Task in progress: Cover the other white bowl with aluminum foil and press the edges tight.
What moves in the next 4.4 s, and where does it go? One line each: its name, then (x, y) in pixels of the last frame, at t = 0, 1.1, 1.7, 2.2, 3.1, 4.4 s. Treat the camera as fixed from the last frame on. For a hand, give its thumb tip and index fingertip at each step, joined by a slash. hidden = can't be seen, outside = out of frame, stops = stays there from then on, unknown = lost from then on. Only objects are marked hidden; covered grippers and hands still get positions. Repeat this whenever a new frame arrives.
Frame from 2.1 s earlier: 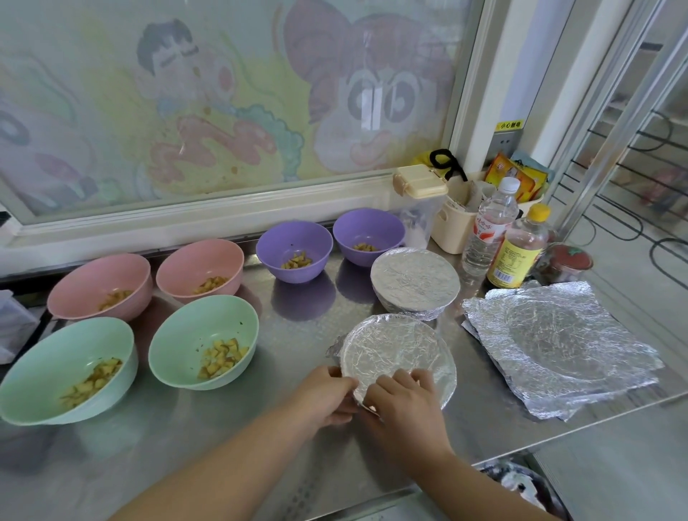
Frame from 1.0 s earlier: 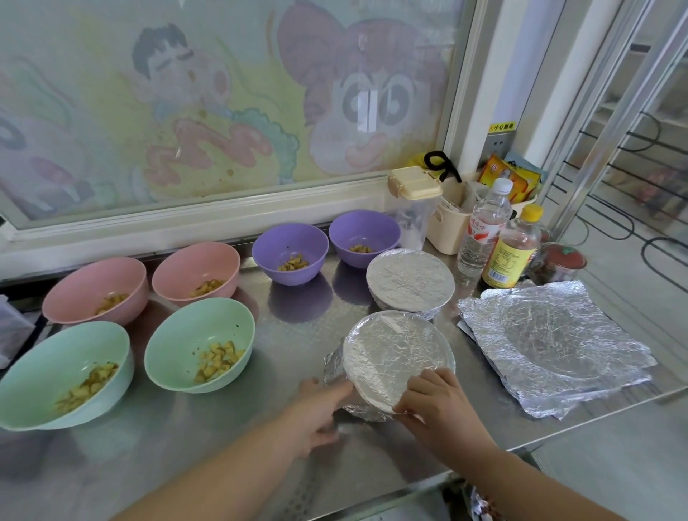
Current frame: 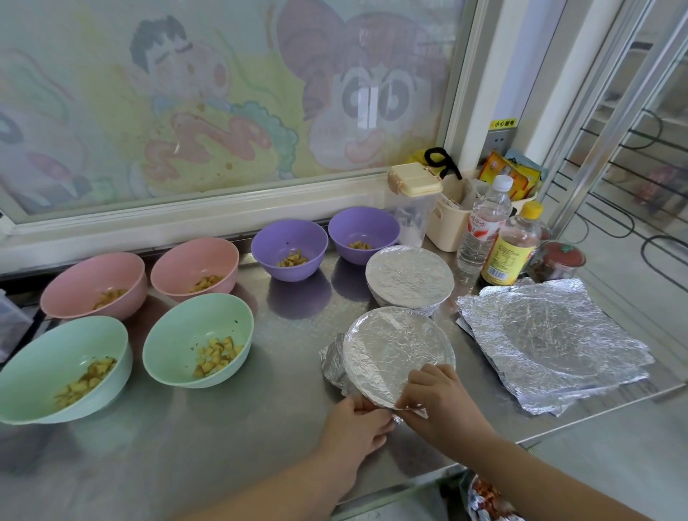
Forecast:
left hand: (391, 418)/(385, 412) (379, 383)/(399, 398) (365, 397)/(386, 382) (360, 396)/(383, 382) (350, 402)/(324, 347) (341, 375)/(334, 371)
right hand: (395, 414)/(403, 414) (400, 419)/(403, 415) (395, 416)/(404, 414) (382, 410)/(385, 412) (377, 405)/(381, 407) (378, 413)/(383, 414)

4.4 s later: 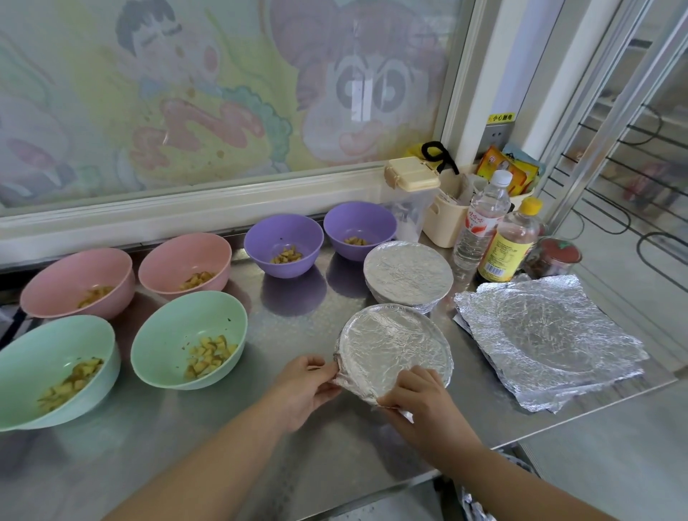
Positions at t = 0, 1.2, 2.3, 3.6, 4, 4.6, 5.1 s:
left hand: (338, 374)/(331, 370) (337, 375)/(336, 374) (343, 373)/(347, 367) (351, 374)/(349, 368) (354, 383)/(353, 374) (361, 388)/(362, 379) (360, 389)/(376, 372)
right hand: (377, 413)/(382, 414) (378, 406)/(384, 409) (379, 406)/(386, 411) (369, 396)/(376, 405) (368, 393)/(368, 399) (368, 393)/(376, 404) (370, 403)/(374, 407)

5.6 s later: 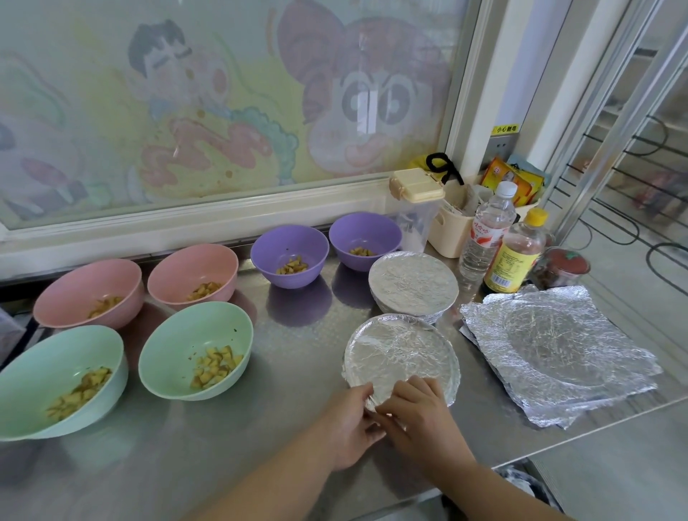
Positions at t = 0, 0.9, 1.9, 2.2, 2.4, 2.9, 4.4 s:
foil-covered white bowl: (402, 362) (404, 366) (400, 367) (401, 365) (392, 361) (387, 366) (385, 369)
left hand: (372, 390)/(389, 395) (364, 373)/(376, 376) (333, 363)/(336, 339) (350, 398)/(361, 395) (355, 407)/(358, 409) (380, 427)/(376, 427) (322, 400)/(320, 367)
right hand: (373, 414)/(381, 421) (370, 425)/(369, 423) (381, 436)/(383, 413) (367, 414)/(372, 417) (376, 415)/(384, 427) (386, 431)/(394, 424) (403, 439)/(410, 367)

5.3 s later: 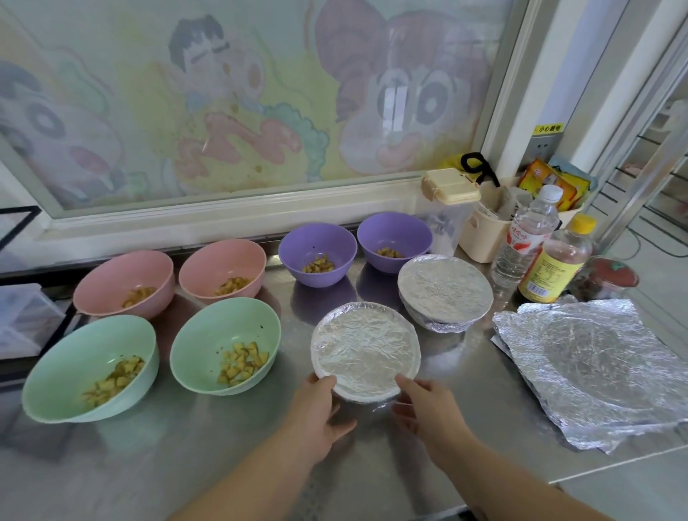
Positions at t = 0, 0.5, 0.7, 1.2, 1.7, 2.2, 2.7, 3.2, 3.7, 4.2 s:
foil-covered white bowl: (365, 352) (364, 351) (363, 351) (364, 350) (365, 350) (364, 347) (363, 346) (364, 346) (363, 331) (347, 320)
left hand: (336, 385)/(334, 371) (347, 422)/(353, 415) (383, 438)/(383, 425) (384, 421)/(387, 417) (368, 414)/(374, 404) (349, 374)/(362, 375) (334, 371)/(335, 367) (331, 369)/(334, 341) (342, 370)/(334, 341) (326, 367)/(313, 352)
right hand: (393, 382)/(397, 393) (420, 368)/(430, 373) (403, 401)/(393, 390) (396, 393)/(394, 395) (393, 392)/(391, 394) (389, 389)/(385, 390) (399, 386)/(393, 371) (390, 388)/(382, 388) (395, 368)/(390, 355) (390, 345)/(387, 350)

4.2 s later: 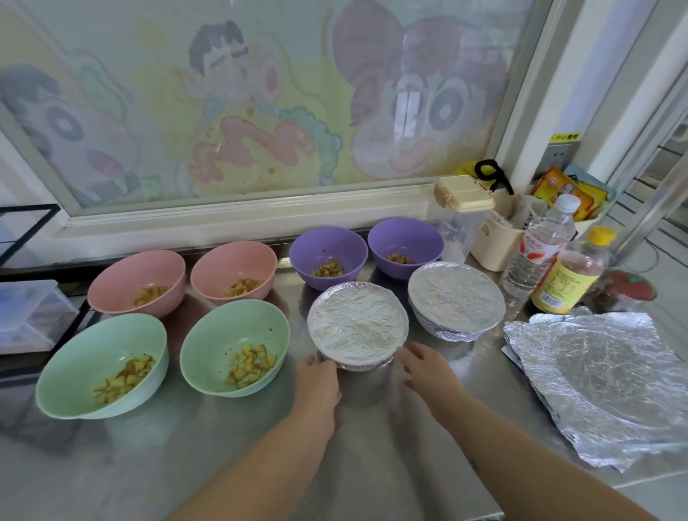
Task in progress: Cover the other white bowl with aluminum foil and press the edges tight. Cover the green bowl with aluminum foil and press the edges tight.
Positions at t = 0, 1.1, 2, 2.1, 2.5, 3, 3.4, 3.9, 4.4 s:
green bowl with diced food: (235, 348) (235, 348) (235, 348) (235, 348) (235, 348) (242, 340) (275, 379) (403, 439) (500, 432)
aluminum foil sheet: (605, 379) (636, 372) (657, 352) (661, 352) (605, 299) (412, 288) (385, 287) (473, 346) (542, 374)
left hand: (334, 371)/(321, 356) (541, 409)/(557, 394) (590, 350)/(608, 348) (586, 347)/(610, 339) (411, 330)/(424, 315) (255, 386)/(254, 376) (278, 433)/(282, 433) (409, 509)/(406, 504) (510, 491)/(511, 477)
right hand: (399, 352)/(396, 356) (609, 440)/(590, 404) (639, 382)/(623, 365) (641, 377)/(625, 360) (597, 350)/(616, 386) (443, 345)/(429, 329) (423, 343)/(414, 334) (522, 403)/(500, 369) (572, 443)/(554, 403)

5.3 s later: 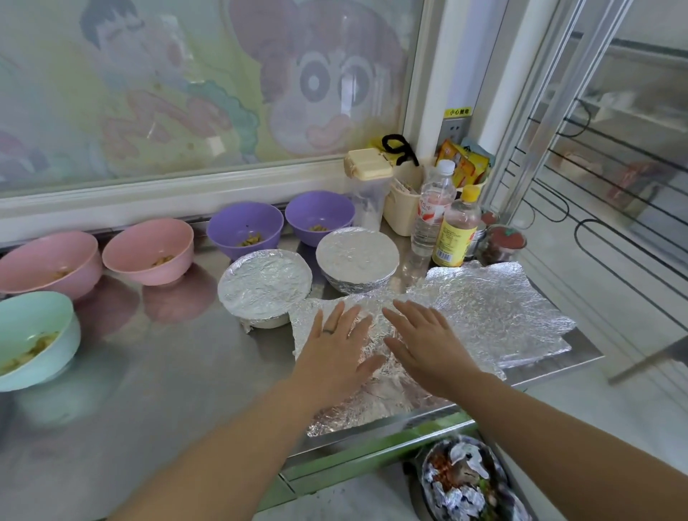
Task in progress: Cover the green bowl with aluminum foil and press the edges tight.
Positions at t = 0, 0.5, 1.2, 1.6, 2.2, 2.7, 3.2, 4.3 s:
left hand: (382, 357)/(368, 315) (393, 415)/(370, 328) (384, 341)/(370, 302) (368, 338)/(361, 315) (343, 327)/(346, 308) (374, 326)/(377, 302) (350, 342)/(333, 312) (339, 322)/(344, 308)
right hand: (390, 338)/(384, 307) (391, 344)/(404, 307) (379, 318)/(373, 292) (374, 321)/(370, 310) (396, 306)/(397, 288) (407, 340)/(419, 314) (402, 289)/(397, 285) (416, 338)/(404, 325)

